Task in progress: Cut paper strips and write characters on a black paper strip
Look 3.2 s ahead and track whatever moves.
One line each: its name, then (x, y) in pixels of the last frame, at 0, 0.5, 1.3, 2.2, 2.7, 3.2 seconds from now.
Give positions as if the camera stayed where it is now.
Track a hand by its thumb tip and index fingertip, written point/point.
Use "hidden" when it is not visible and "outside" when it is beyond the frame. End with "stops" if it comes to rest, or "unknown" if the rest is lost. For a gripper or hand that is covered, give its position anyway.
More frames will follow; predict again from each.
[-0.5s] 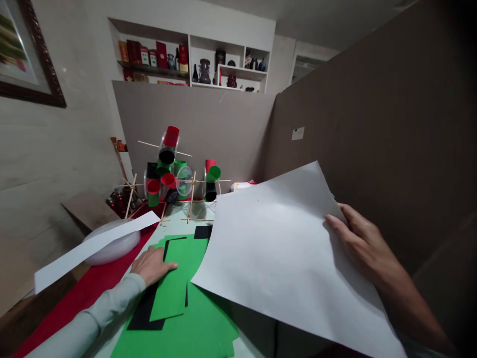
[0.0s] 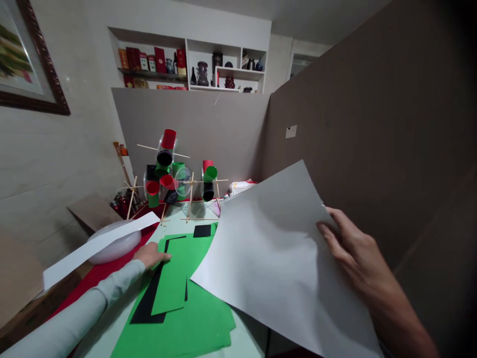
large white paper sheet: (276, 254) (253, 259) (217, 290) (141, 243) (146, 227) (150, 216)
left hand: (167, 253)/(160, 251) (170, 249)/(164, 244) (177, 244)/(171, 239) unknown
right hand: (317, 225)/(310, 215) (284, 219)/(275, 213) (257, 246)/(248, 236) (220, 216)/(219, 214) (189, 268)/(210, 244) (187, 267)/(210, 234)

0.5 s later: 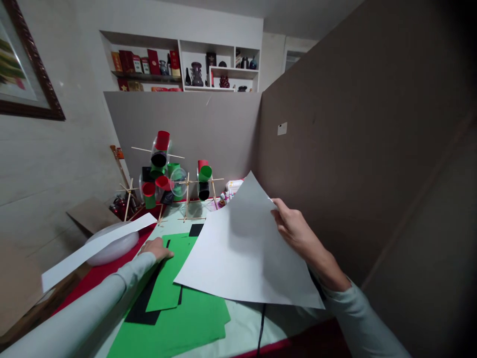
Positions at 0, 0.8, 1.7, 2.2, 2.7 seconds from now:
large white paper sheet: (246, 254) (211, 285) (135, 243) (142, 227) (146, 217)
right hand: (274, 214)/(266, 209) (250, 242)/(241, 232) (214, 214)/(213, 212) (185, 266)/(206, 242) (184, 265)/(206, 232)

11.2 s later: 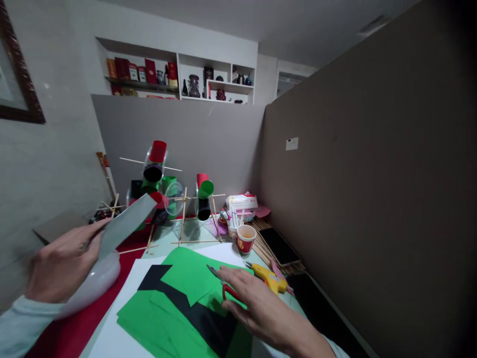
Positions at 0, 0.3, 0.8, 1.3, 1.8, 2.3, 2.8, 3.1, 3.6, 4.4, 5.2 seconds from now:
white paper strip: (123, 227) (148, 265) (198, 261) (197, 260) (196, 251) (204, 233) (193, 234) (193, 236) (186, 241) (185, 247) (190, 232)
left hand: (100, 231)/(106, 220) (162, 228)/(160, 221) (197, 247)/(197, 250) (195, 243)/(193, 248) (190, 239)/(195, 237) (188, 239)/(181, 249) (185, 234)/(182, 232) (184, 229)/(179, 223) (181, 224)/(175, 212) (159, 212)/(178, 217) (189, 231)/(182, 226)
right hand: (224, 306)/(214, 274) (203, 244)/(202, 227) (217, 225)/(216, 228) (207, 237)/(206, 232) (206, 237)/(204, 235) (192, 252)/(192, 244) (221, 221)/(217, 220) (211, 230)/(212, 229) (204, 235)/(207, 232) (206, 234)/(203, 237) (202, 236)/(200, 228)

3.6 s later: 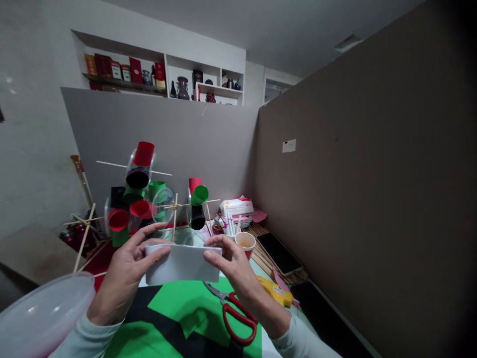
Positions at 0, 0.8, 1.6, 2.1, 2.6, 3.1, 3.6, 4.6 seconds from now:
white paper strip: (183, 265) (180, 272) (184, 251) (175, 251) (164, 262) (169, 265) (200, 309) (145, 285)
left hand: (174, 241)/(165, 224) (146, 228)/(170, 230) (184, 248)/(175, 240) (166, 239)/(149, 223) (146, 238)/(139, 230) (154, 246)/(147, 254) unknown
right hand: (203, 253)/(205, 247) (205, 250)/(200, 253) (201, 254)/(197, 243) (191, 266)/(186, 279) (181, 285)/(181, 292) (197, 259)/(192, 273) (205, 257)/(208, 270) (190, 301)/(195, 323)

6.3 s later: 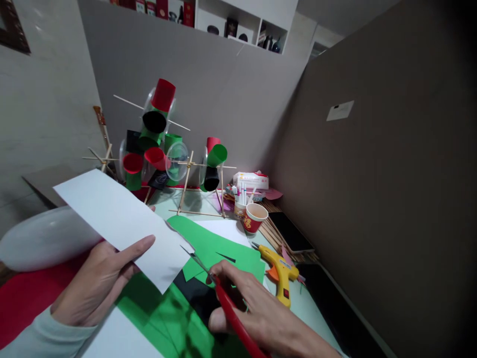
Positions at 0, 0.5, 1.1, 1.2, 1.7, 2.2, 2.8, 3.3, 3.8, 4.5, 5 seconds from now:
white paper strip: (123, 224) (139, 231) (145, 238) (144, 237) (141, 234) (139, 230) (142, 234) (147, 240) (153, 249) (156, 250) (159, 254)
left hand: (164, 239)/(157, 224) (169, 250)/(163, 228) (171, 255)/(163, 225) (171, 257)/(164, 227) (170, 254)/(164, 229) (174, 254)/(167, 230) (172, 255)/(166, 230) (173, 246)/(166, 228) (174, 246)/(169, 234) (175, 250)/(173, 236) (176, 252)/(175, 240)
right hand: (206, 315)/(211, 291) (201, 308)/(213, 288) (201, 307)/(215, 294) (201, 308)/(215, 295) (203, 303)/(214, 293) (204, 307)/(215, 296) (203, 300)/(213, 298) (203, 294)/(218, 306) (209, 294)/(223, 311) (204, 297)/(224, 307) (202, 300)/(221, 305)

